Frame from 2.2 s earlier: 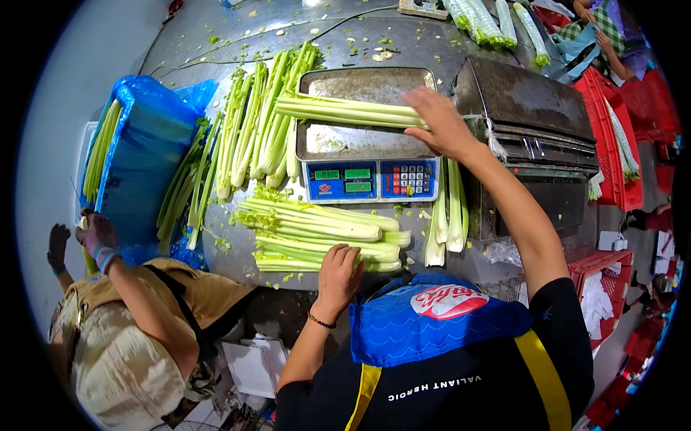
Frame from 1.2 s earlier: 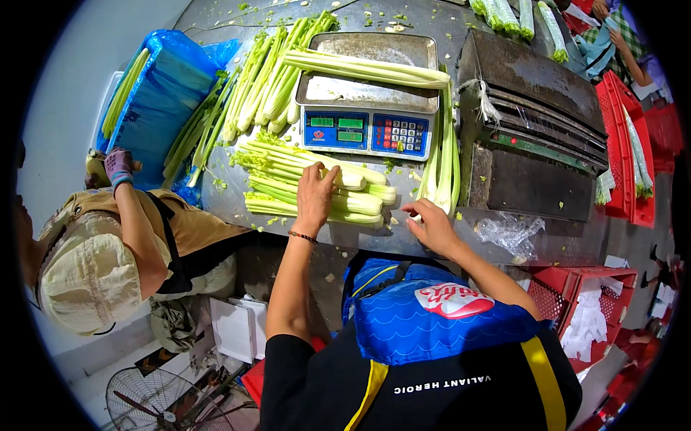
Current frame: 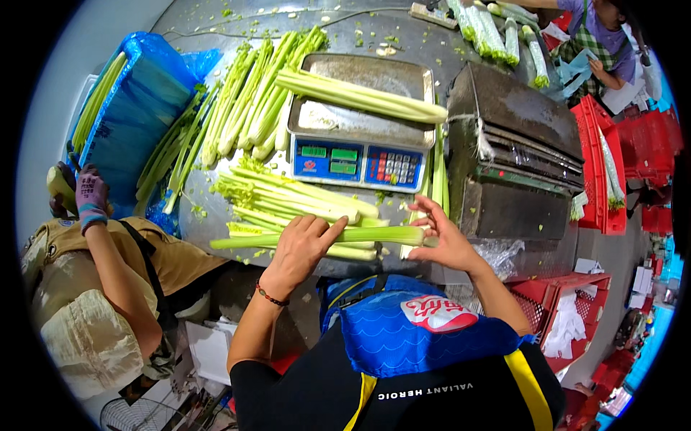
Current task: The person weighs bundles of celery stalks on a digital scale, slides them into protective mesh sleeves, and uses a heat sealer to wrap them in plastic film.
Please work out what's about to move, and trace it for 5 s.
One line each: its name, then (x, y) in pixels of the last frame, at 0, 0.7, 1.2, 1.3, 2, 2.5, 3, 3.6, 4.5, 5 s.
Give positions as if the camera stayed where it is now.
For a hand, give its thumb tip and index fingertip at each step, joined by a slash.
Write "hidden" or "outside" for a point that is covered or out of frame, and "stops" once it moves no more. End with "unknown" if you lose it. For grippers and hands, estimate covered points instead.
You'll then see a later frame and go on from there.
pale celery bunch: (363, 98) (363, 98) (363, 98) (363, 98) (363, 98) (363, 98) (363, 98) (363, 98) (349, 105) (290, 200)
celery stalk with white base: (329, 236) (362, 105) (362, 90) (362, 90) (390, 108) (405, 103) (335, 225) (327, 225) stops
long green celery stalk: hidden hidden hidden hidden (447, 191) (440, 180) (414, 129) (347, 98) (466, 79) (418, 124)
left hand: (325, 238)/(343, 218) (332, 113)/(342, 91) (288, 180)/(293, 173) (314, 208)/(321, 198) (350, 127)/(361, 104) (341, 105)/(351, 94) (324, 215)/(329, 189) (313, 91)/(319, 85) (343, 127)/(342, 110) (262, 209)/(263, 193)
right hand: (410, 248)/(412, 205) (416, 130)/(415, 90) (470, 150)/(480, 126) (470, 175)/(476, 155) (464, 244)/(466, 233) (424, 227)/(435, 215) (447, 227)/(452, 211) (429, 126)/(425, 107) (465, 190)/(465, 184) (419, 227)/(421, 219)

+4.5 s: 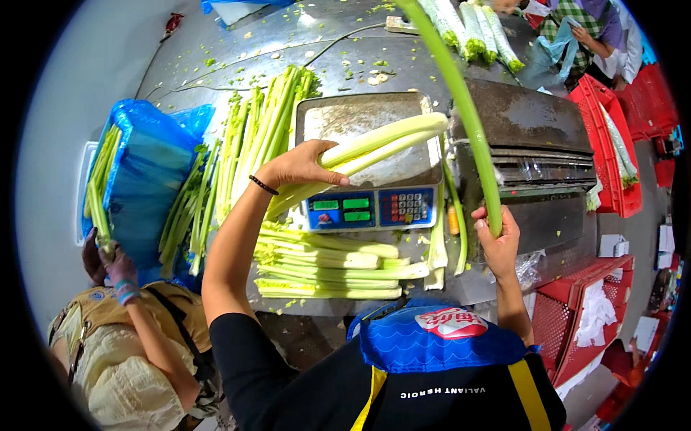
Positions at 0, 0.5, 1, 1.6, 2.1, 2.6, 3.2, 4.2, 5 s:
pale celery bunch: (351, 156) (311, 257) (306, 262) (309, 250) (319, 255) (295, 233) (253, 237) (329, 273) (331, 289)
celery stalk with white base: (351, 274) (351, 274) (351, 274) (351, 274) (351, 274) (337, 246) (328, 250) stops
long green celery stalk: (466, 108) (424, 166) (363, 202) (356, 204) (391, 202) (348, 225) (400, 191) (526, 104) (488, 114)
green celery bunch: hidden hidden hidden (338, 283) (338, 283) (337, 276) (350, 276) (378, 151) (355, 144)
leafy celery bunch: (318, 255) (318, 255) (318, 255) (318, 255) (318, 255) (310, 243) (287, 260) (320, 277) (320, 277)
left hand: (349, 184)/(345, 161) (285, 269)/(283, 255) (292, 261)/(299, 251) (294, 261)/(301, 235) (309, 267)/(315, 247) (284, 257)/(282, 232) (270, 266)/(267, 237) (333, 273)/(337, 267) (338, 287)/(348, 253)
right hand: (479, 224)/(479, 217) (438, 264)/(440, 256) (414, 264)/(415, 254) (407, 262)/(410, 256) (411, 273)/(414, 266) (390, 289)/(394, 270) (411, 279)/(412, 254) (501, 161)/(497, 148) (483, 201)/(482, 182)

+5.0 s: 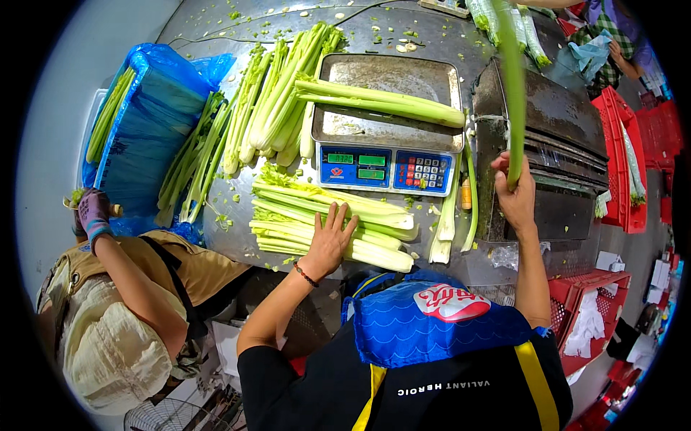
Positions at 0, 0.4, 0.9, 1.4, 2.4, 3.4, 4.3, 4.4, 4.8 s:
long green celery stalk: (515, 86) (404, 111) (373, 108) (372, 120) stops
left hand: (340, 248)/(355, 213) (342, 255)/(352, 220) (339, 253)/(357, 231) (343, 252)/(357, 232) (347, 260)/(358, 234) (388, 248)/(397, 234) (348, 263)/(361, 244) (346, 256)/(361, 240) (347, 260)/(356, 239)
right hand: (500, 174)/(500, 155) (482, 163)/(486, 144) (439, 133)/(442, 99) (454, 147)/(461, 102) (451, 146)/(465, 128) (457, 123)/(467, 115) (465, 215)/(471, 204) (448, 229)/(452, 217) (443, 149)/(438, 136)

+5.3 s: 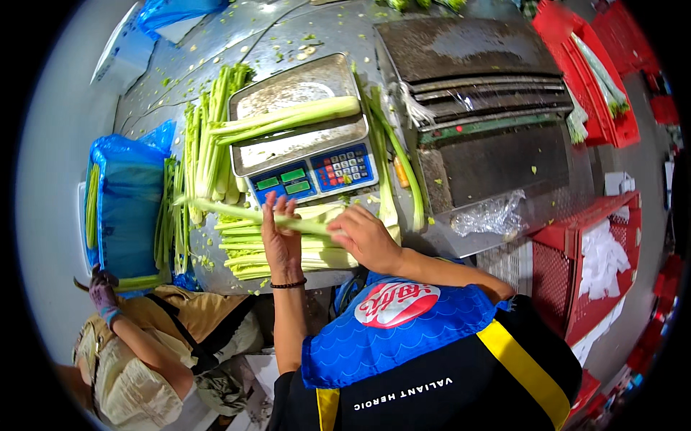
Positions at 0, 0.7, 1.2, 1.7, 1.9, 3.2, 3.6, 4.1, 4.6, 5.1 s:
long green celery stalk: (270, 219) (282, 237) (287, 228) (284, 231) (284, 231) (284, 231) (284, 231) (284, 231) (284, 231) hidden
green celery bunch: (286, 119) (286, 119) (286, 119) (286, 119) (286, 119) (286, 119) (286, 119) (286, 119) (276, 116) (268, 224)
long green celery stalk: (385, 183) (387, 182) (408, 168) (318, 164) (293, 202) (270, 128) (273, 128) (263, 161) (254, 313) (279, 283)
left hand: (265, 209)/(273, 197) (275, 229)/(269, 231) (292, 232)/(259, 231) (286, 229)/(273, 223) (271, 211)/(278, 194) (293, 236)/(292, 230) (309, 234)/(308, 227) (302, 211)/(293, 196) (256, 295)/(271, 289) (271, 266)/(277, 257)
right hand: (340, 235)/(339, 225) (386, 215)/(401, 182) (423, 258)/(419, 240) (408, 225)/(399, 203) (391, 226)/(378, 208) (340, 130)/(334, 90) (338, 124)/(325, 93) (340, 153)/(326, 136) (332, 117)/(312, 94) (300, 220)/(285, 202)

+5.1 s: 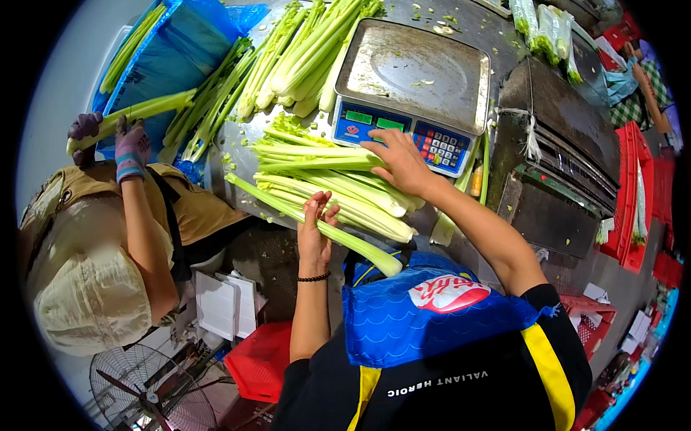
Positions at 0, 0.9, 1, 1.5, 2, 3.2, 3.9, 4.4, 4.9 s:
celery stalk with white base: (345, 185) (414, 183) (455, 142) (475, 175) hidden hidden hidden hidden hidden
long green celery stalk: (315, 224) (395, 160) (452, 117) (481, 158) hidden hidden hidden hidden hidden
thick leafy celery bunch: hidden hidden hidden (333, 51) (325, 46) (407, 57) (419, 64) stops
white mesh sleeve: hidden hidden hidden hidden hidden hidden hidden (521, 352) (557, 338)
left hand: (312, 202)/(321, 195) (441, 173)/(419, 141) (479, 157)/(465, 128) (456, 186)/(464, 164) (335, 225)/(325, 229) (348, 181)/(349, 166) (436, 271)/(443, 264) (466, 288)/(473, 280) (448, 269)/(455, 261)
right hand: (374, 173)/(370, 147) (467, 262)/(469, 239) (460, 250)/(475, 218) (451, 229)/(469, 205) (283, 79)/(330, 55) (474, 116)/(476, 81) (567, 331)/(573, 332) (529, 340)/(522, 335) (533, 356)/(529, 348)

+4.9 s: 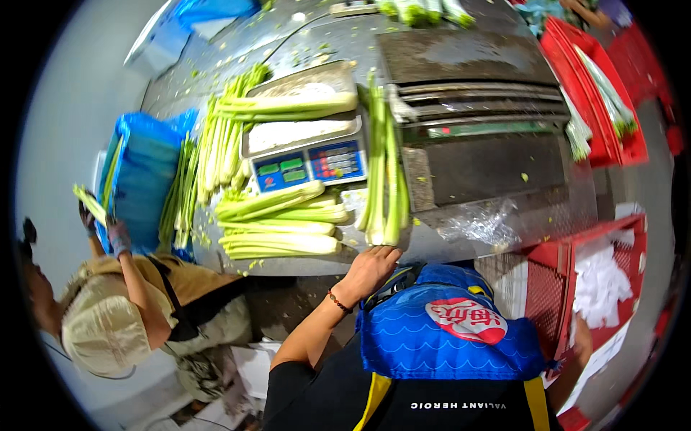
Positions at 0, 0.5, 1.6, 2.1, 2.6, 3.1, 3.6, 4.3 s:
thick leafy celery bunch: (288, 107) (288, 107) (288, 107) (288, 107) (281, 107) (268, 127) (276, 122) (266, 120)
white mesh sleeve: (574, 282) (606, 191) (266, 214) (266, 236) (230, 231) (280, 216) (291, 205) (272, 210)
left hand: (394, 265)/(397, 255) (371, 267)/(363, 232) (284, 243)/(274, 241) (238, 277)/(240, 261) (252, 205)/(229, 203) (289, 155)/(290, 156) (287, 145)/(296, 148) (275, 142)/(275, 145)
right hand: (566, 313)/(560, 306) (602, 233)/(589, 202) (291, 208)/(289, 210) (288, 162)/(286, 170) (329, 116)/(325, 113) (300, 118)/(285, 149) (303, 130)/(295, 146) (287, 143)/(288, 140)

